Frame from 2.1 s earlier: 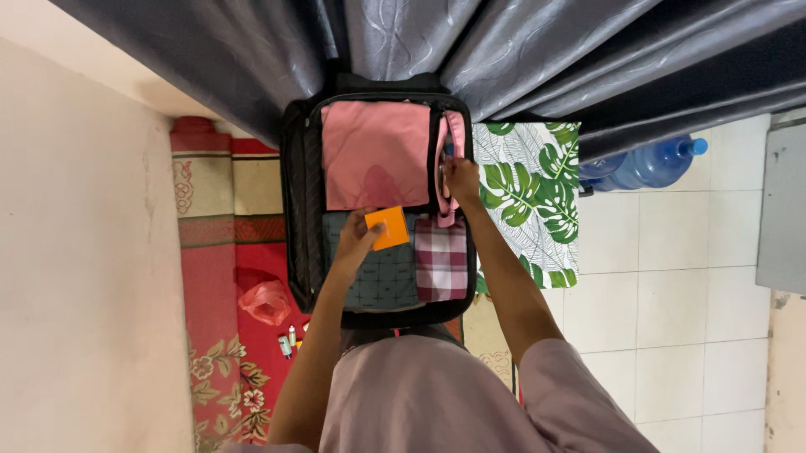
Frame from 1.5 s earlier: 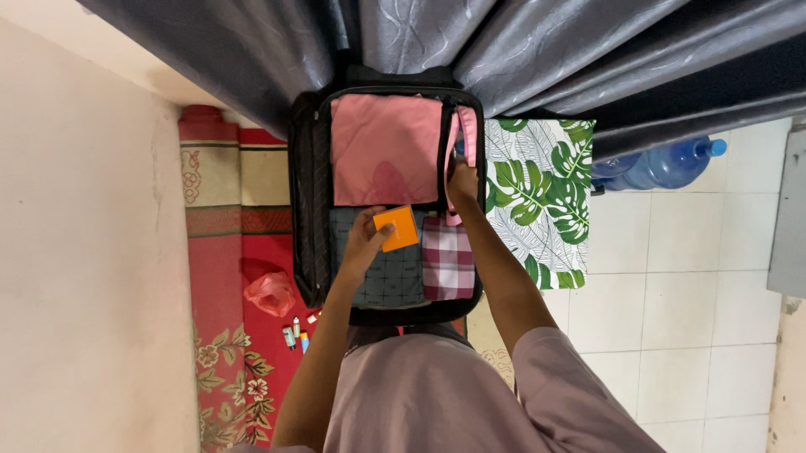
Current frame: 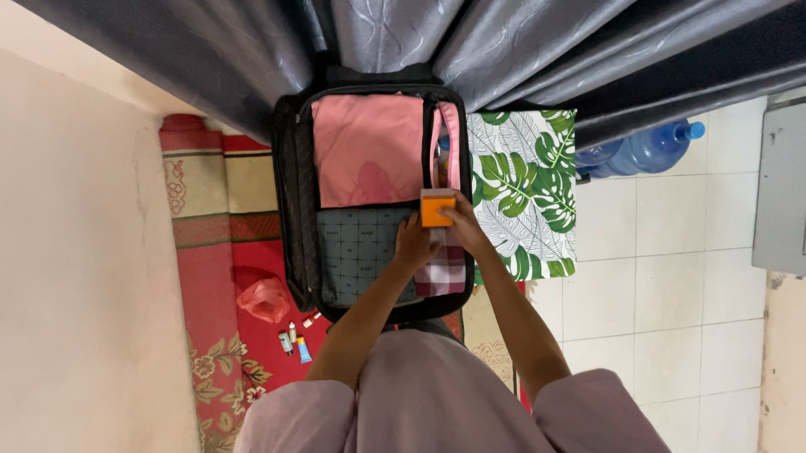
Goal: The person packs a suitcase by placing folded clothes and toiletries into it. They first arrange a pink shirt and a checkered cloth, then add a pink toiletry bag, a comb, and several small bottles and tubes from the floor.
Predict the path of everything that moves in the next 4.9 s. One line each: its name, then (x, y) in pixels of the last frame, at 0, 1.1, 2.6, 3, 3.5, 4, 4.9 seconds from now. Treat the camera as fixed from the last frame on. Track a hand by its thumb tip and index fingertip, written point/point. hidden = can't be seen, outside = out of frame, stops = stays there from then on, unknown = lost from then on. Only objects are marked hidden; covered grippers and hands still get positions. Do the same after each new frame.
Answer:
left hand: (440, 246)/(430, 223) (435, 249)/(429, 223) (438, 248)/(431, 225) (436, 245)/(432, 215) (430, 237)/(432, 211) (407, 237)/(413, 230) (338, 366)/(354, 357)
right hand: (440, 210)/(441, 192) (437, 203)/(441, 190) (434, 205)/(429, 195) (447, 213)/(442, 206) (442, 215)/(441, 210) (471, 221)/(464, 218) (421, 310)/(415, 304)

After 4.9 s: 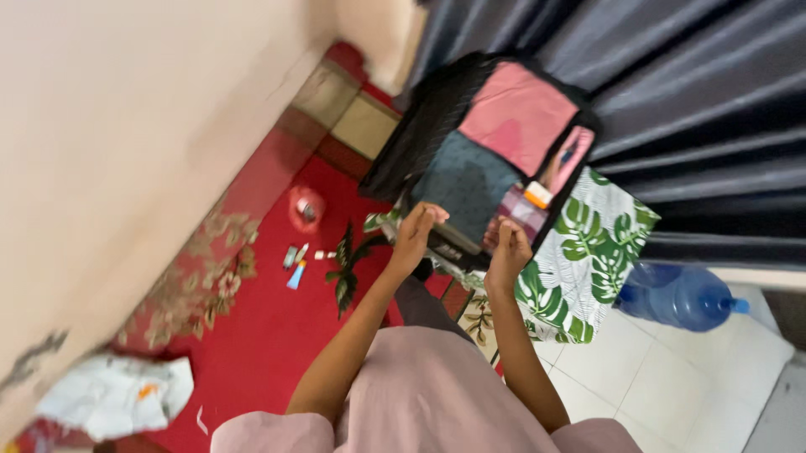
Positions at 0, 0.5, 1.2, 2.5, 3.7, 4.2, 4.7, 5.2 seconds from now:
blue tube with orange cap: (296, 276) (296, 276) (296, 276) (296, 276) (309, 266) (273, 292) (271, 324) (281, 308)
small white bottle: (322, 254) (322, 254) (322, 254) (322, 254) (321, 251) (292, 265) (302, 290) (330, 288)
left hand: (430, 210)/(440, 216) (285, 290)/(301, 285) (210, 335)/(226, 325) (270, 301)/(279, 297) (315, 274)/(303, 272) (275, 286)/(276, 288) (278, 316)/(274, 311) (290, 306)/(285, 297)
right hand: (506, 224)/(500, 221) (383, 242)/(378, 240) (287, 253)/(284, 254) (307, 255)/(306, 257) (321, 254)/(315, 248) (286, 270)/(285, 269) (291, 295)/(290, 290) (317, 293)/(316, 286)

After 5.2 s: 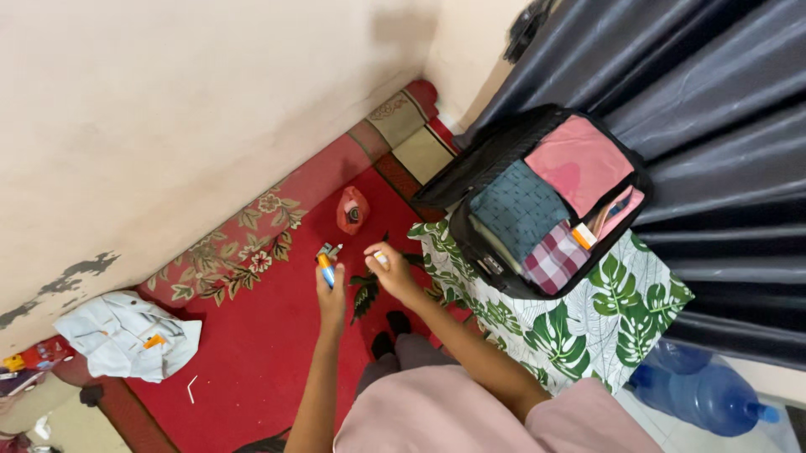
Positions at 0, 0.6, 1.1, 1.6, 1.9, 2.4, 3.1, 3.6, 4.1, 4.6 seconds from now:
blue tube with orange cap: (327, 269) (357, 237) (464, 188) (557, 185) (577, 189) (580, 188) (574, 181) (570, 178) (576, 202) (643, 212)
small white bottle: (380, 258) (422, 238) (532, 213) (621, 222) (639, 234) (610, 227) hidden hidden hidden hidden
left hand: (338, 266)/(335, 259) (372, 235)/(369, 228) (478, 192)/(476, 187) (570, 190)/(567, 185) (588, 196)/(582, 193) (588, 197)/(583, 193) (582, 189)/(575, 188) (577, 187)/(571, 186) (575, 194)/(577, 202) (590, 225)/(601, 218)
right hand: (367, 259)/(367, 254) (410, 234)/(409, 231) (520, 207)/(521, 204) (612, 215)/(621, 210) (630, 233)/(644, 225) (604, 222)/(613, 228) (595, 219)/(600, 215) (593, 222)/(592, 224) (605, 203)/(594, 207) (641, 207)/(642, 214)

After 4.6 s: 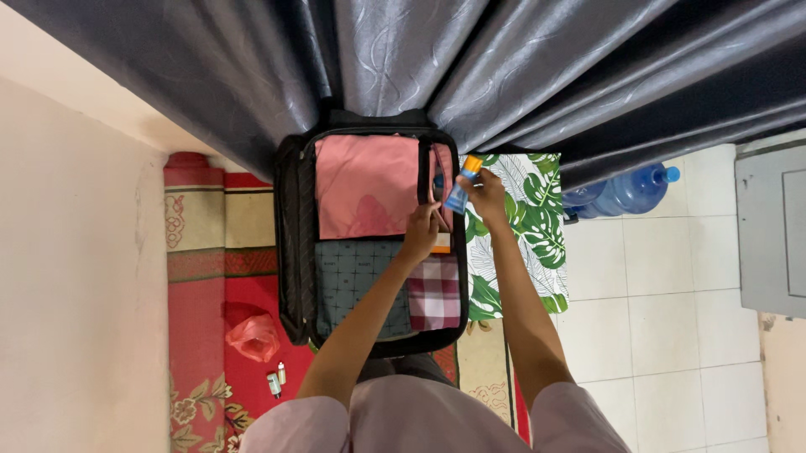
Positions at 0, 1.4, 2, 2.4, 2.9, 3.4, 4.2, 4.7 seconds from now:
blue tube with orange cap: (462, 185) (432, 173) (433, 184) (431, 182) (432, 195) stops
left hand: (435, 217)/(437, 201) (424, 226)/(428, 210) (420, 228)/(428, 210) (422, 233)/(425, 212) (403, 235)/(402, 219) (410, 267)/(410, 251) (313, 344)/(308, 328) outside
right hand: (457, 179)/(464, 178) (432, 181)/(439, 172) (435, 192)/(436, 191) (431, 193)/(431, 191) (474, 219)/(460, 217) (483, 252)/(472, 248) (383, 281)/(371, 276) (291, 411)/(283, 406)

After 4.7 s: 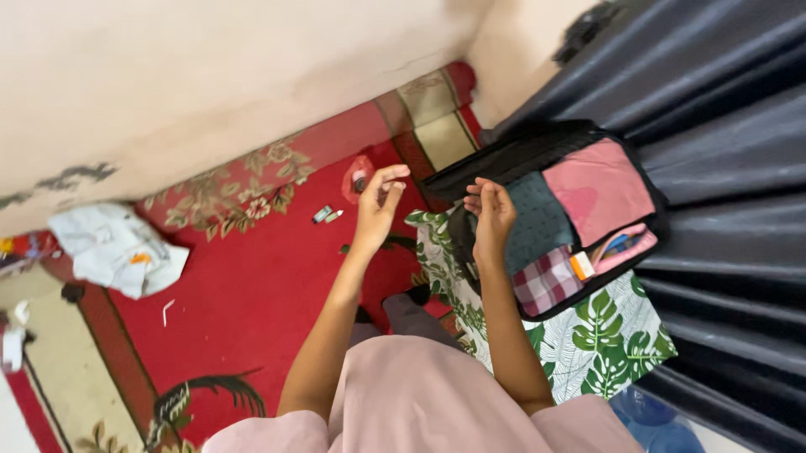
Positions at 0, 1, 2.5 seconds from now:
left hand: (400, 184)/(404, 170) (270, 217)/(269, 202) (266, 161)/(266, 148)
right hand: (489, 186)/(478, 182) (384, 174)/(377, 175) (344, 124)/(332, 130)

